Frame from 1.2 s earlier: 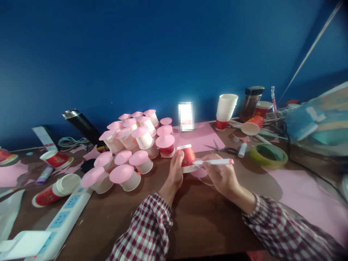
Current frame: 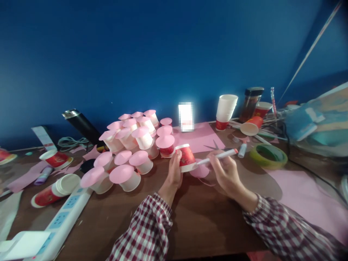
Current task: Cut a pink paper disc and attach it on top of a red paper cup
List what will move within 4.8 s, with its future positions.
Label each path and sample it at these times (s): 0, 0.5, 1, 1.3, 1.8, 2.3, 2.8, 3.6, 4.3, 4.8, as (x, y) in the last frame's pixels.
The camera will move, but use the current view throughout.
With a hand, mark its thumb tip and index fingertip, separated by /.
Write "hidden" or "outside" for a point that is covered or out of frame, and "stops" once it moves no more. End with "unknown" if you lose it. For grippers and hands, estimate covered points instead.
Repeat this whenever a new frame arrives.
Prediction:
white marker with red end: (217, 157) (213, 162) (213, 163) (213, 162) (213, 160) (211, 162) (215, 160) (211, 164) (212, 164) (214, 161)
right hand: (210, 156)/(208, 161) (205, 162)/(202, 164) (204, 163)/(201, 165) (205, 163)/(202, 165) (204, 161)/(202, 162) (204, 163)/(202, 166) (204, 161)/(202, 162) (202, 164)/(200, 165) (203, 163)/(202, 165) (204, 161)/(202, 163)

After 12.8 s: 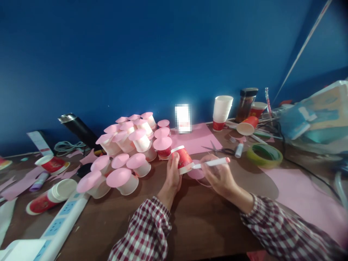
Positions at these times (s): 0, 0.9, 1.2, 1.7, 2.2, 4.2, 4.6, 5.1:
right hand: (202, 164)/(201, 167) (200, 164)/(198, 165) (200, 164)/(197, 165) (201, 165)/(199, 167) (200, 166)/(198, 167) (209, 155)/(207, 160) (207, 158)/(205, 161) (202, 165)/(199, 164)

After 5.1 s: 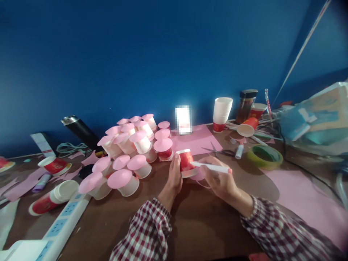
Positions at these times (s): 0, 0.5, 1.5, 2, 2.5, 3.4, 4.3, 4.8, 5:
white marker with red end: (212, 167) (212, 165) (214, 163) (216, 162) (214, 162) (217, 161) (212, 165) stops
right hand: (202, 166)/(199, 165) (203, 165)/(200, 163) (204, 162)/(202, 163) (206, 161)/(205, 163) (205, 162)/(203, 162) (208, 160)/(206, 162) (202, 164)/(200, 162) stops

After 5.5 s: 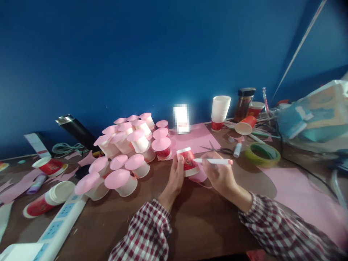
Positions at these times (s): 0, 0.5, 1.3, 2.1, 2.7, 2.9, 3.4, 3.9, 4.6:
red paper cup with white rim: (188, 162) (189, 162) (186, 159) (183, 159) stops
white marker with red end: (213, 161) (212, 161) (217, 155) (216, 157) (213, 166) (212, 166) (214, 166) (211, 168) (210, 168)
left hand: (182, 155)/(187, 155) (183, 155)/(189, 155) (177, 154)/(182, 153) (174, 152)/(180, 153) (177, 153)/(179, 154) (177, 153)/(180, 153) (176, 153)/(180, 154) stops
right hand: (203, 161)/(201, 162) (203, 160)/(201, 160) (210, 152)/(208, 156) (209, 154)/(206, 157) (204, 165)/(201, 167) (203, 166)/(201, 168) (203, 166)/(201, 166) (201, 169)/(198, 169) (200, 169)/(198, 169)

